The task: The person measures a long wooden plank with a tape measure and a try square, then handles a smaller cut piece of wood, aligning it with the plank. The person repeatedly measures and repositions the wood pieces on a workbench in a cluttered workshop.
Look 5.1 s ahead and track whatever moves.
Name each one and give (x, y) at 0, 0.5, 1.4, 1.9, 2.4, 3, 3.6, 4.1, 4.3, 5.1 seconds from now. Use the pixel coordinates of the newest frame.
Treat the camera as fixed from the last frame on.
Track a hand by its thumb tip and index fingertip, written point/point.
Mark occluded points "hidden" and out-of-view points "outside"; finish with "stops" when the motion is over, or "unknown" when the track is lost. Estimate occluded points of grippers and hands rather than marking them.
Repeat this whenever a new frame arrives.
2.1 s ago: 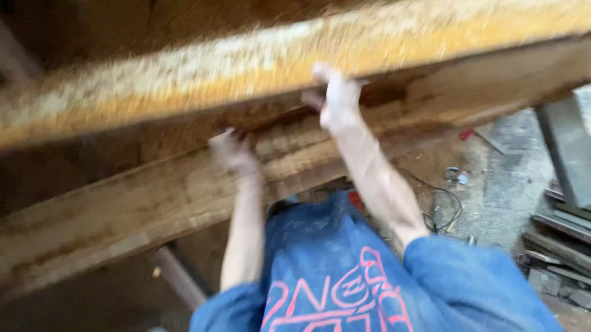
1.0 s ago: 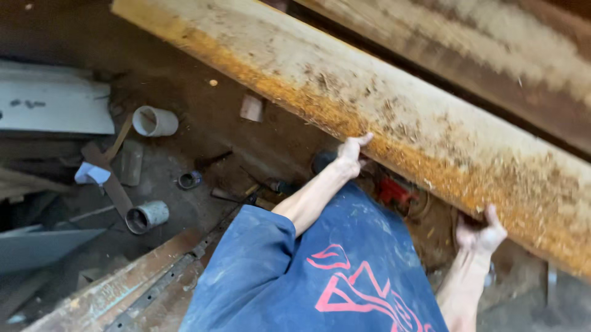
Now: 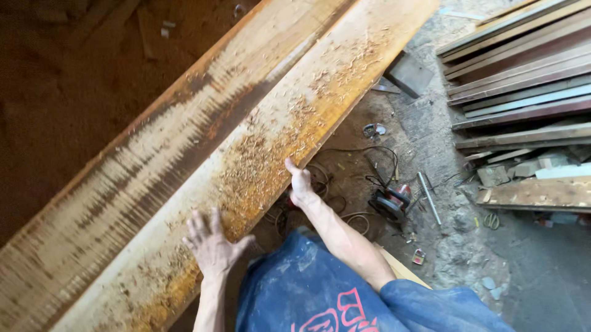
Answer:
long pale plank with orange edge: (235, 189) (231, 180) (187, 233) (191, 227) (198, 213) (216, 184) (212, 192) (211, 193) (228, 213) (228, 213)
left hand: (249, 239)/(213, 210) (236, 245)/(220, 205) (209, 262)/(189, 241) (208, 266)/(189, 243) (226, 252)/(187, 233) (225, 189)/(190, 173) (228, 187)/(193, 170) (233, 197)/(199, 179) (273, 251)/(269, 222) outside
right hand: (287, 159)/(284, 157) (286, 160)/(280, 161) (268, 172)/(255, 172) (270, 175)/(256, 177) (265, 180)/(260, 181) (273, 179)/(273, 175) (274, 178)/(273, 172) (275, 185)/(293, 181) (275, 180)/(291, 166) (356, 225)/(360, 221)

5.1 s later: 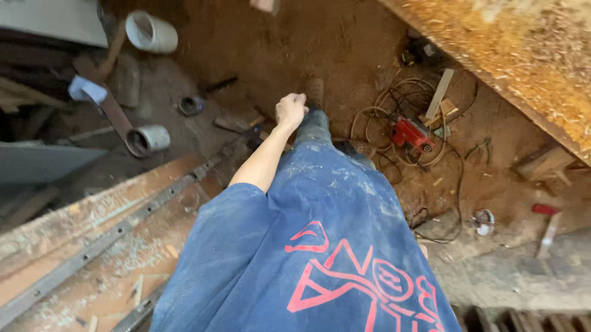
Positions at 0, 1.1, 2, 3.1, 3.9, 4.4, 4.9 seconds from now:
black and yellow tape measure: (407, 57) (407, 57) (412, 53) (417, 167) outside outside (387, 7)
left hand: (301, 92)/(302, 98) (366, 119)/(365, 114) (400, 58)/(413, 39) (412, 161)/(413, 158) outside/(347, 5) outside (429, 17)/(411, 16)
right hand: (410, 195)/(411, 200) (376, 126)/(374, 123) (378, 91)/(377, 87) (415, 170)/(413, 158) (483, 136)/(484, 133) (502, 86)/(495, 76) (552, 101)/(542, 90)

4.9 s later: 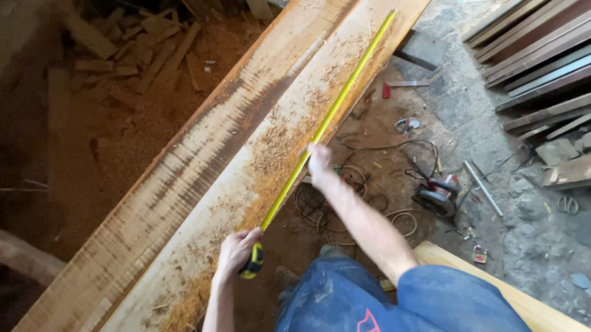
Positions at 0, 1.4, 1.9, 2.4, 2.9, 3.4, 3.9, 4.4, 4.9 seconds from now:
long pale plank with orange edge: (249, 184) (249, 184) (249, 184) (249, 184) (249, 184) (249, 184) (249, 184) outside outside
black and yellow tape measure: (251, 261) (275, 224) (240, 259) outside outside outside outside stops
left hand: (259, 229)/(257, 237) (276, 194)/(272, 205) (236, 236)/(236, 246) outside outside outside outside outside outside
right hand: (310, 144)/(303, 151) (324, 102)/(318, 105) (296, 151)/(294, 151) outside outside outside outside outside outside

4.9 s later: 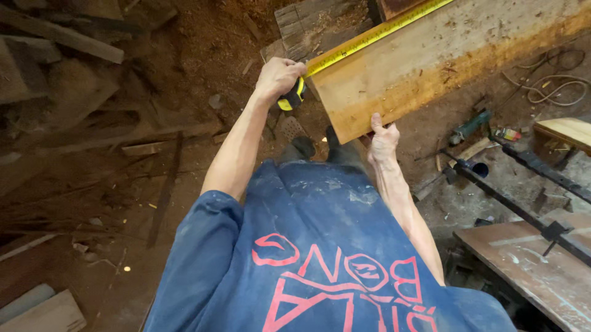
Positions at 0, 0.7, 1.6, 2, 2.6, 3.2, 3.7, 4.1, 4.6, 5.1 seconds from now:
long pale plank with orange edge: (471, 48) (456, 45) outside stops
black and yellow tape measure: (292, 95) (280, 95) (287, 109) (359, 149) (437, 141) (437, 123) (437, 102) (456, 66) (502, 53) (542, 63)
left hand: (303, 68)/(299, 75) (290, 74)/(291, 78) (293, 90)/(297, 95) (361, 128)/(350, 137) (413, 114)/(402, 117) (427, 98)/(416, 101) (441, 76)/(424, 82) (431, 48)/(423, 52) (458, 74)/(443, 88) outside/(575, 129)
right hand: (376, 113)/(377, 108) (364, 120)/(364, 116) (418, 118)/(438, 126) (479, 54)/(464, 52) (508, 64)/(498, 64) (481, 75)/(468, 72) (442, 93)/(433, 88) (455, 67)/(453, 58) (473, 80)/(472, 77) (581, 142)/(576, 138)

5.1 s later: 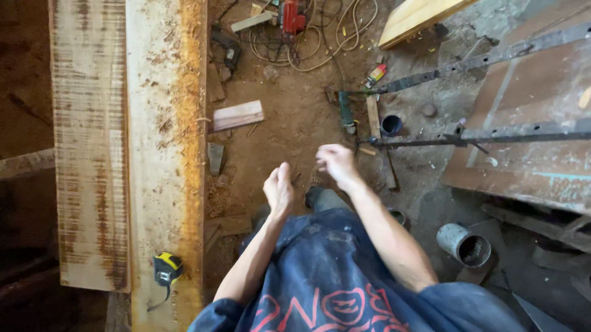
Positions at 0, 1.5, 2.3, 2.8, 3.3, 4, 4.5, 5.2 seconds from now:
left hand: (283, 163)/(289, 177) outside outside outside outside outside outside outside
right hand: (320, 153)/(318, 151) outside outside outside outside outside outside outside

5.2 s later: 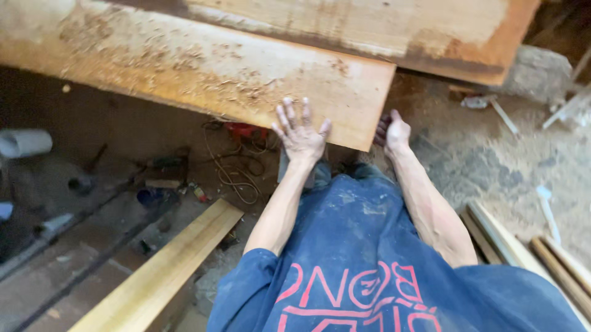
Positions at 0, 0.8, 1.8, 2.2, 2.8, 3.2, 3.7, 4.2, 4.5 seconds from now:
try square with red handle: (388, 146) (388, 146) (388, 146) (388, 146) (388, 146) (391, 148) (455, 180) (428, 146) (311, 68)
left hand: (329, 124)/(305, 100) (359, 137)/(340, 110) (406, 173)/(403, 169) (407, 168)/(402, 167) (386, 174)/(382, 173) (373, 169)/(369, 167) (445, 175)/(444, 163) (414, 144)/(396, 127) (283, 82)/(264, 83)
right hand: (395, 110)/(389, 121) (424, 128)/(419, 128) (437, 214)/(433, 217) (395, 191)/(393, 192) (392, 165)/(401, 157) (392, 162)/(397, 159) (431, 211)/(444, 208) (439, 186)/(461, 176) (413, 143)/(439, 132)

